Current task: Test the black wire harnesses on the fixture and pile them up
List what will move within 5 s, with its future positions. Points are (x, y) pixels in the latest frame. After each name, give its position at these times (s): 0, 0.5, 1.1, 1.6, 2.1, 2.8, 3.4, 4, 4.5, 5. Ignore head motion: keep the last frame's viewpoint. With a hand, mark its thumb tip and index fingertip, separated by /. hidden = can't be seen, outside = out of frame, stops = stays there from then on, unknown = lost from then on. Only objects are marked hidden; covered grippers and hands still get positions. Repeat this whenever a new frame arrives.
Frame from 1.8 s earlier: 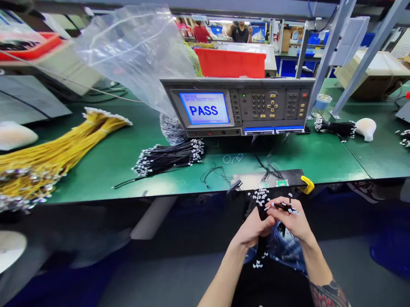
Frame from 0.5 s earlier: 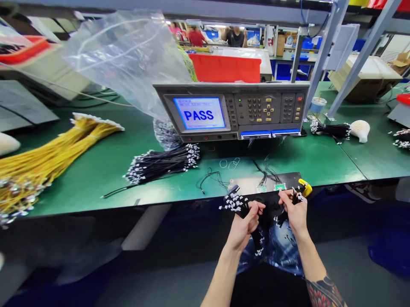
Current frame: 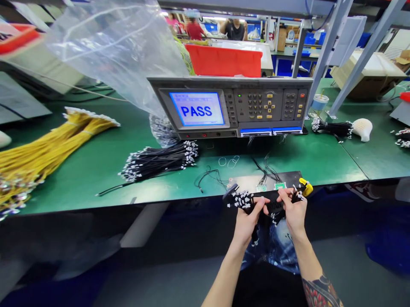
bundle of black wire harnesses: (249, 210) (250, 206) (251, 206) (254, 219) (257, 225) (241, 217) (234, 222) (234, 222) (246, 215) (245, 226)
left hand: (267, 198)/(268, 201) (265, 191)/(266, 197) (265, 189)/(265, 195) (277, 211)/(275, 214) (274, 207)/(273, 219) (255, 207)/(255, 204) (244, 214)/(249, 207) (244, 216)/(245, 210) (255, 202)/(256, 208) (265, 214)/(268, 215)
right hand: (280, 188)/(280, 194) (280, 189)/(280, 194) (281, 189)/(280, 193) (288, 197)/(288, 203) (278, 202)/(277, 201) (280, 191)/(278, 196) stops

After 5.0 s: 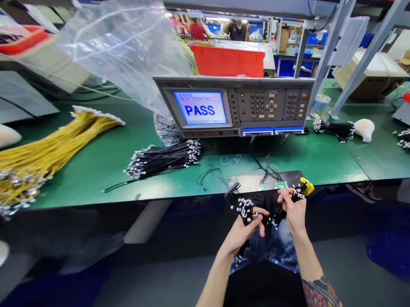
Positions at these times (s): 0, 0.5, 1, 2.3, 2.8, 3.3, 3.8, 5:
bundle of black wire harnesses: (246, 223) (259, 220) (242, 218) (252, 206) (253, 209) (263, 229) (262, 224) (249, 216)
bundle of black wire harnesses: (292, 201) (293, 201) (291, 203) (292, 202) (290, 204) (288, 212) (293, 208) (292, 203)
left hand: (266, 213)/(268, 214) (281, 216)/(274, 215) (252, 205)/(253, 204) (263, 191)/(267, 199) (268, 193)/(266, 202) (280, 214)/(277, 225) (275, 203)/(276, 215) (262, 200)/(266, 206)
right hand: (282, 187)/(278, 193) (281, 188)/(279, 192) (282, 187)/(278, 192) (281, 188)/(278, 193) (283, 189)/(280, 200) (269, 208)/(270, 208) (277, 200)/(275, 198) (281, 189)/(280, 196)

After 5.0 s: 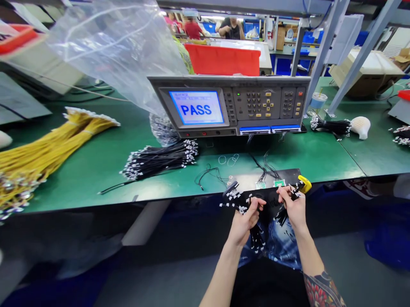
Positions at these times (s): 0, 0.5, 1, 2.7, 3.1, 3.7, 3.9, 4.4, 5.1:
bundle of black wire harnesses: (247, 215) (248, 209) (251, 205) (260, 229) (259, 223) (243, 214) (247, 214) (247, 209) (249, 204)
bundle of black wire harnesses: (290, 201) (290, 200) (290, 200) (288, 209) (290, 207) (295, 202) (291, 200) stops
left hand: (260, 199)/(264, 204) (266, 195)/(268, 200) (265, 189)/(266, 195) (275, 207)/(275, 228) (275, 203)/(274, 214) (258, 201)/(259, 202) (258, 201)/(260, 201) (265, 196)/(266, 201) (263, 190)/(264, 196)
right hand: (279, 187)/(278, 194) (279, 187)/(277, 193) (279, 187)/(277, 193) (270, 203)/(268, 204) (276, 196)/(273, 196) (287, 187)/(283, 192) (280, 188)/(277, 195) (279, 187)/(277, 194) (279, 187)/(276, 191)

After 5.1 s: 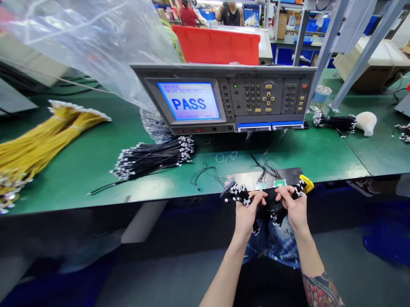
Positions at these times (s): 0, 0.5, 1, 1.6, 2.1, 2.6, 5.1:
bundle of black wire harnesses: (248, 205) (249, 205) (249, 217) (258, 230) (242, 219) (248, 216) hidden
bundle of black wire harnesses: (291, 200) (293, 199) (295, 204) (292, 209) (303, 202) (292, 201) hidden
left hand: (263, 190)/(264, 196) (262, 188)/(264, 192) (268, 202)/(269, 206) (276, 212)/(283, 224) (257, 203)/(259, 203) (265, 203)/(268, 206) unknown
right hand: (279, 187)/(276, 191) (280, 187)/(275, 192) (290, 190)/(289, 202) (278, 200)/(279, 202) (296, 188)/(293, 192) (281, 187)/(280, 194) unknown

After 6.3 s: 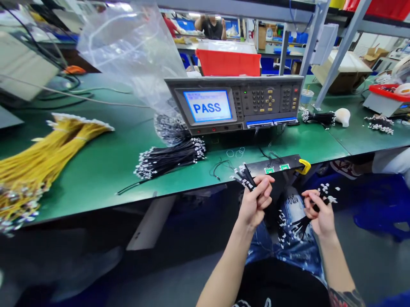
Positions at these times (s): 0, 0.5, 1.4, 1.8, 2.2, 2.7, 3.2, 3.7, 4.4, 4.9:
bundle of black wire harnesses: (253, 191) (298, 259) (288, 248) (275, 224) (249, 205) (257, 191) (261, 189) (260, 184) stops
bundle of black wire harnesses: (314, 209) (317, 214) (310, 229) (304, 208) (297, 184) (292, 179) stops
left hand: (273, 178)/(274, 183) (307, 236)/(309, 243) (305, 235)/(301, 246) (289, 210)/(291, 222) (265, 191)/(264, 193) (270, 179)/(272, 185) (276, 177)/(276, 181) (274, 174)/(275, 179) (271, 171)/(272, 177) (274, 170)/(274, 176)
right hand: (311, 194)/(305, 196) (307, 203)/(302, 208) (294, 221)/(291, 219) (293, 196)/(287, 199) (289, 172)/(286, 178) (283, 169)/(281, 176) stops

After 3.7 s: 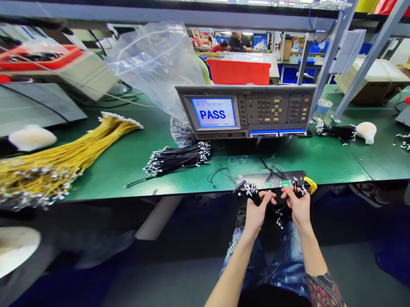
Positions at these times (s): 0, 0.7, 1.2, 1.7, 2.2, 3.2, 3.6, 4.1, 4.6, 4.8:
bundle of black wire harnesses: (256, 201) (256, 200) (255, 199) (258, 217) (263, 221) (249, 213) (253, 209) (255, 206) (256, 200) (256, 200)
bundle of black wire harnesses: (295, 197) (296, 200) (297, 198) (299, 206) (295, 206) (297, 196) stops
left hand: (273, 191)/(274, 197) (271, 188)/(272, 194) (273, 188)/(274, 194) (278, 209)/(282, 218) (277, 209)/(284, 223) (264, 203)/(266, 201) (269, 198)/(272, 203) (273, 197)/(275, 203) (272, 190)/(274, 196) (271, 189)/(273, 195)
right hand: (285, 185)/(283, 192) (287, 187)/(283, 191) (285, 186)/(281, 192) (295, 192)/(290, 200) (280, 198)/(281, 201) (285, 187)/(284, 192) stops

